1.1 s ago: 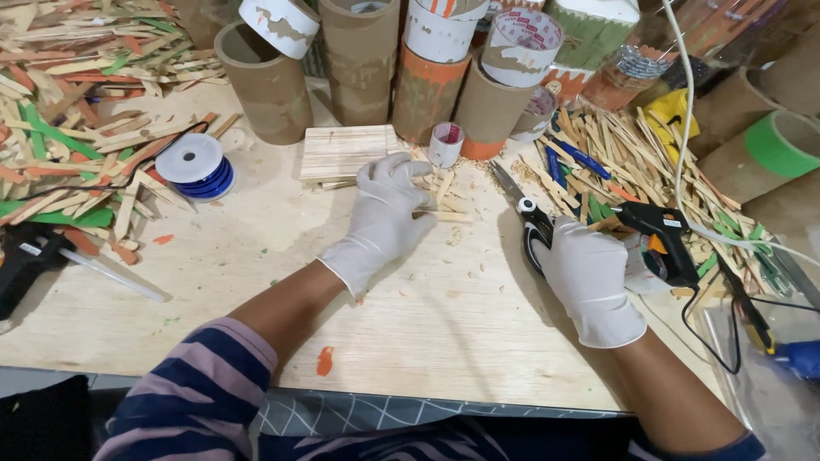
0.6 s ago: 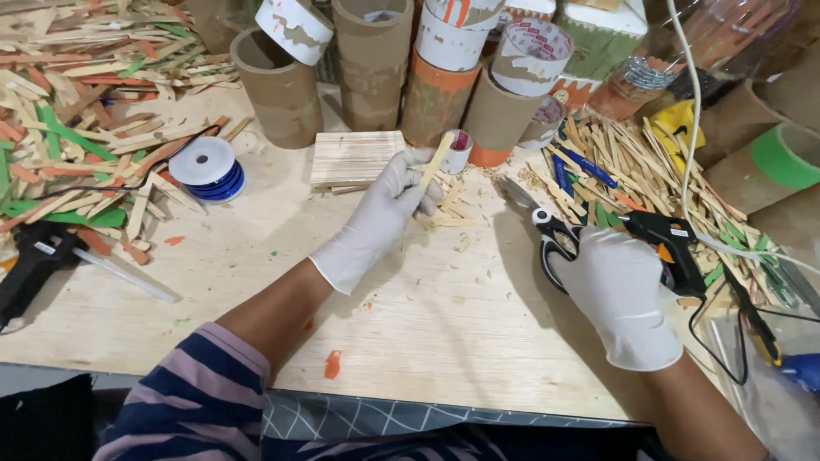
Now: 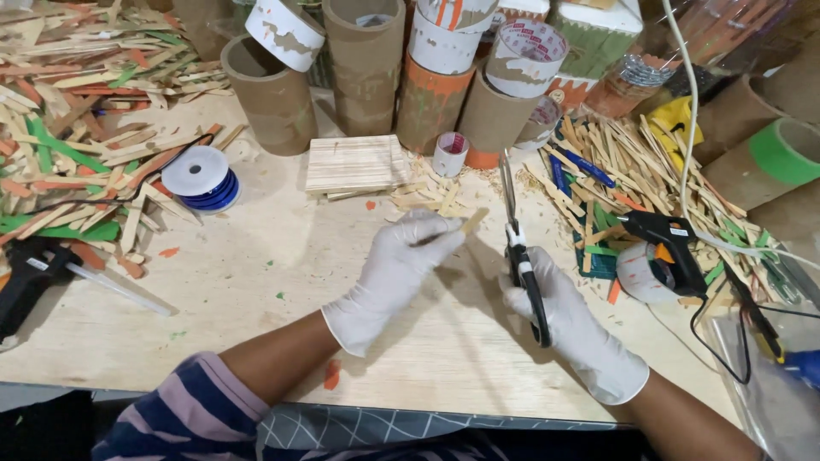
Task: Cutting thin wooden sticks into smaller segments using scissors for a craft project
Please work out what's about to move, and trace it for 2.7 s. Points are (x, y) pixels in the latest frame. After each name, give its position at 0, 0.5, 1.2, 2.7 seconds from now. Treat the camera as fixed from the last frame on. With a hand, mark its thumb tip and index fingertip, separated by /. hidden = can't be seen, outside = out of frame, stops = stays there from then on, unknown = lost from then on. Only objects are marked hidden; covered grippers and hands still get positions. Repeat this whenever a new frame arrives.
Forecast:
black and white handled scissors: (516, 246) (499, 272) (499, 275) (514, 248)
thin plain wooden stick: (469, 225) (470, 272) (470, 280) (463, 251)
left hand: (462, 239)/(462, 227) (472, 267)/(468, 260) (473, 272)/(477, 246) (468, 249)/(473, 237)
right hand: (504, 291)/(513, 278) (508, 322)/(481, 316) (507, 326)/(492, 322) (498, 286)/(503, 294)

